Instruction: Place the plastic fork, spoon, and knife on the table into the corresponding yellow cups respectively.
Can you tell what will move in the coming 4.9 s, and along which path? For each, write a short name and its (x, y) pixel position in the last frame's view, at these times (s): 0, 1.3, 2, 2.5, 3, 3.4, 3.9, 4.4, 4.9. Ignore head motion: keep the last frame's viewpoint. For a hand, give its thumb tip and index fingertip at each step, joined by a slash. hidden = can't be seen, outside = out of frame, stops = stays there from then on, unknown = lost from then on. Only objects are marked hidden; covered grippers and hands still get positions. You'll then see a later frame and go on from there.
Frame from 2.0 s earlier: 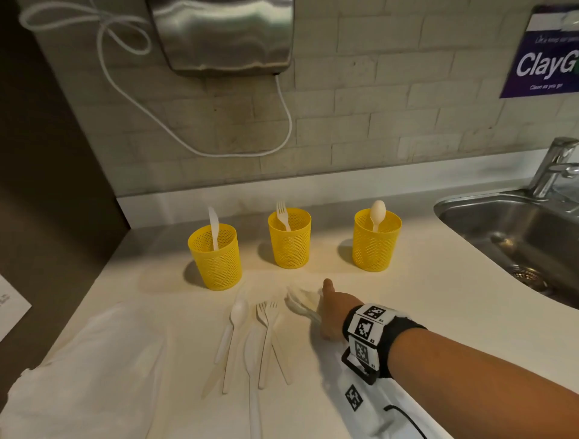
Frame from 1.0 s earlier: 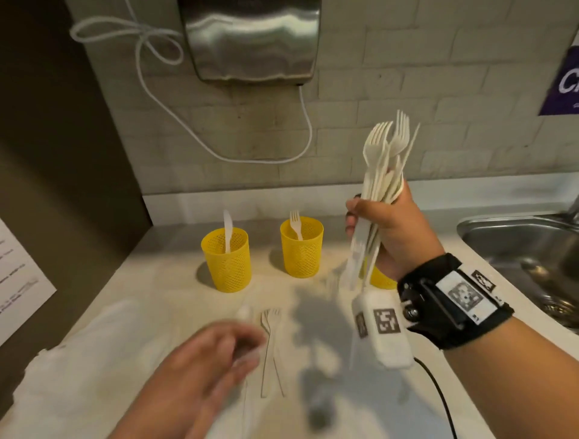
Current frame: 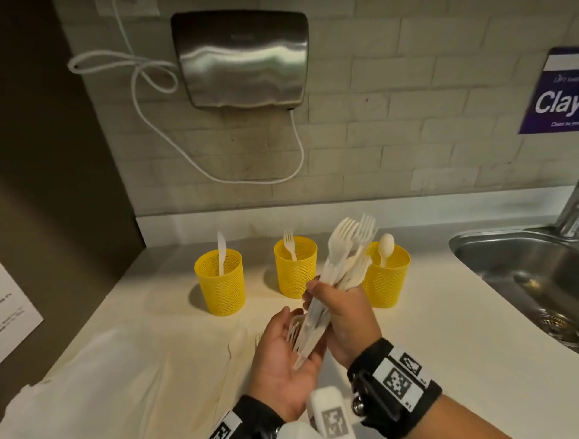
bunch of white plastic cutlery: (333, 276) (311, 311) (349, 292) (321, 297) (313, 300) (329, 301) (325, 308) (385, 311) (421, 319)
white plastic fork: hidden (282, 293) (289, 234) (281, 247) stops
pair of white plastic knives: hidden hidden hidden (298, 281) (247, 266) (208, 243) (217, 251) stops
white plastic spoon: hidden hidden hidden hidden hidden hidden (304, 291) (340, 220) (369, 250)
left hand: (294, 305)/(313, 304) (293, 300)/(294, 295) (290, 238)/(284, 230) (317, 289)/(316, 282) (257, 262)/(254, 258) (220, 245)/(213, 247) (313, 296)/(313, 289) (342, 219)/(317, 181) (367, 244)/(361, 232)
right hand: (305, 287)/(312, 276) (294, 318)/(283, 307) (332, 299)/(329, 289) (301, 309)/(292, 289) (290, 313)/(290, 303) (306, 312)/(306, 301) (301, 312)/(293, 311) (366, 304)/(363, 304) (401, 309)/(399, 309)

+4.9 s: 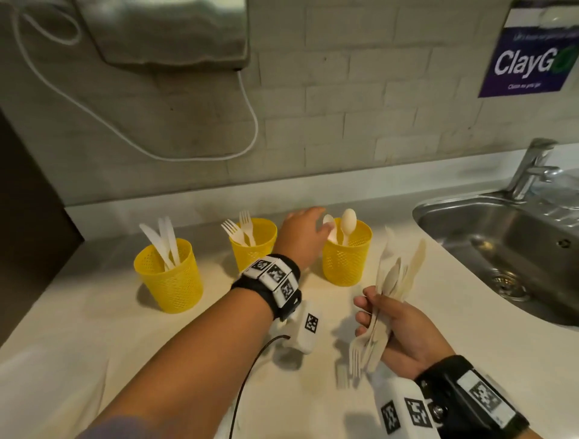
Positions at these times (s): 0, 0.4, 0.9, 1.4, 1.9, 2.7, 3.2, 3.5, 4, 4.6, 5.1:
bunch of white plastic cutlery: (385, 299) (334, 289) (294, 304) (305, 302) (293, 302) (306, 305) (316, 306) (344, 299) (341, 288) (316, 292) hidden
white plastic fork: hidden hidden (275, 260) (219, 211) (234, 240) hidden hidden hidden hidden hidden hidden
nested white plastic spoons: hidden hidden hidden hidden hidden (301, 294) (271, 247) (327, 193) (332, 222) stops
white plastic fork: hidden hidden hidden hidden hidden hidden hidden hidden (336, 250) (226, 218) (245, 237)
left hand: (328, 222)/(322, 209) (245, 253)/(245, 258) (271, 249)/(259, 219) (219, 207)/(205, 181) (275, 339)/(293, 326) (245, 236)/(216, 202) (262, 226)/(258, 204) (325, 176)/(316, 155) (327, 267)/(340, 252) (200, 198)/(203, 188) unknown
right hand: (364, 290)/(362, 291) (312, 291)/(308, 289) (270, 306)/(263, 305) (282, 297)/(279, 296) (273, 281)/(269, 287) (281, 302)/(276, 300) (285, 307)/(272, 301) (315, 305)/(323, 310) (321, 294)/(320, 291) (302, 281)/(295, 285) unknown

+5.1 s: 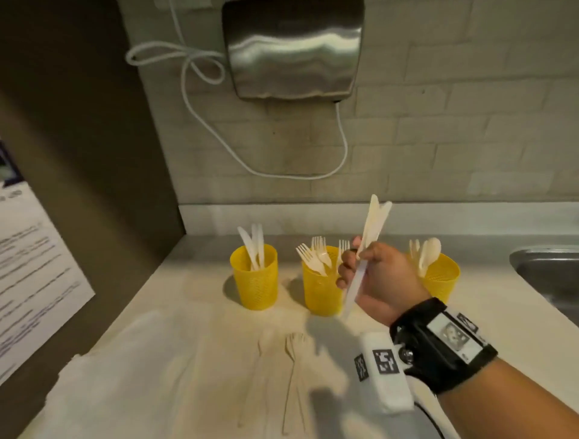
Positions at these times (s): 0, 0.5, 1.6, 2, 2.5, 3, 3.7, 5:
small bunch of white plastic cutlery: (279, 380) (279, 380) hidden hidden hidden hidden (401, 270) (369, 320)
white plastic knife: hidden hidden hidden hidden hidden hidden (322, 347) (231, 233)
white plastic knife: hidden hidden hidden hidden hidden hidden (442, 204) (372, 265)

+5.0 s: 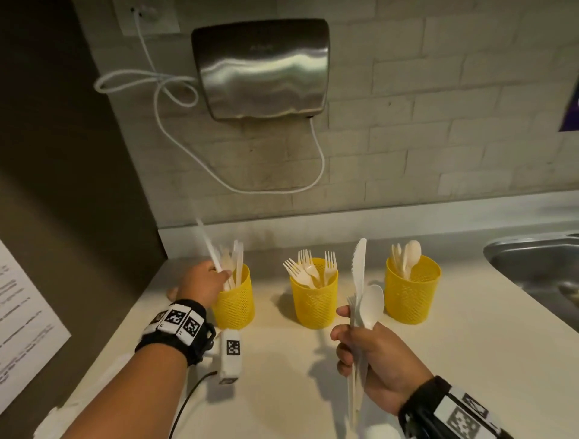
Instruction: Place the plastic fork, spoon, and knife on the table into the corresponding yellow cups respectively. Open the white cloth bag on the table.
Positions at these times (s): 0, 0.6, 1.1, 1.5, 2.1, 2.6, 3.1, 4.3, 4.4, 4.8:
small bunch of white plastic cutlery: (361, 330) (339, 342) (350, 361) (353, 368) (372, 364) (382, 346) (439, 225) hidden hidden hidden
white plastic knife: (358, 276) (327, 283) (212, 241) (230, 268) hidden hidden hidden hidden hidden hidden
white plastic fork: hidden hidden (342, 347) (344, 348) (300, 244) (313, 256) hidden hidden hidden hidden
white plastic knife: hidden hidden hidden hidden (360, 344) (370, 331) (223, 242) hidden hidden hidden
left hand: (232, 268)/(227, 276) (268, 268)/(261, 244) (206, 219)/(191, 193) (288, 290)/(291, 259) (275, 217)/(281, 206) (344, 284)/(348, 262) (209, 218)/(211, 199) unknown
right hand: (334, 341)/(333, 313) (321, 360)/(303, 331) (324, 365)/(310, 340) (333, 375)/(306, 351) (342, 361)/(324, 347) (352, 343)/(342, 334) (436, 215)/(431, 199) unknown

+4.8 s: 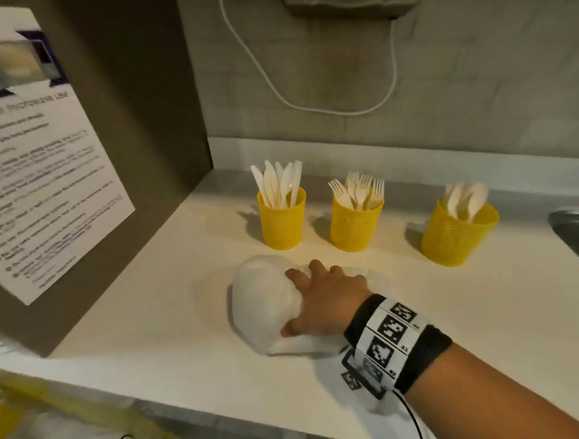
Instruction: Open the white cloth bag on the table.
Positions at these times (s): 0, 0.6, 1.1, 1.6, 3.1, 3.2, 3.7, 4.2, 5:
white cloth bag: hidden hidden (377, 295) (392, 294) (414, 249) (417, 230) (417, 261) (405, 250) (389, 289)

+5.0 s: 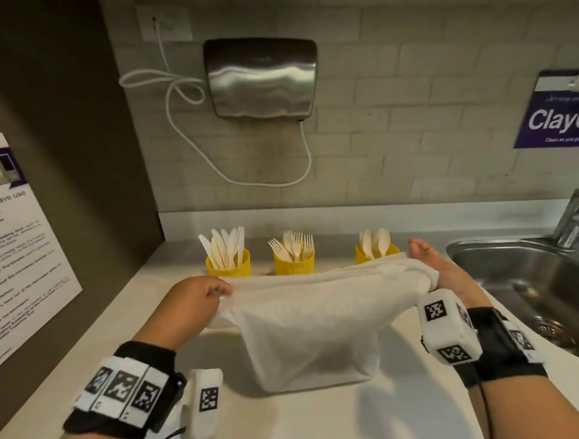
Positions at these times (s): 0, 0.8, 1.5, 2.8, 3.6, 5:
white cloth bag: (317, 321) (305, 346) (308, 343) (295, 350) (302, 351) (304, 359)
left hand: (213, 293)/(235, 289) (224, 344)/(243, 313) (238, 320)/(238, 300) (239, 309)/(251, 314) (229, 333)/(244, 330) (221, 338)/(210, 329)
right hand: (408, 240)/(407, 243) (399, 291)/(382, 273) (400, 292)/(402, 289) (356, 368)/(358, 324) (378, 305)/(359, 312) (402, 291)/(380, 318)

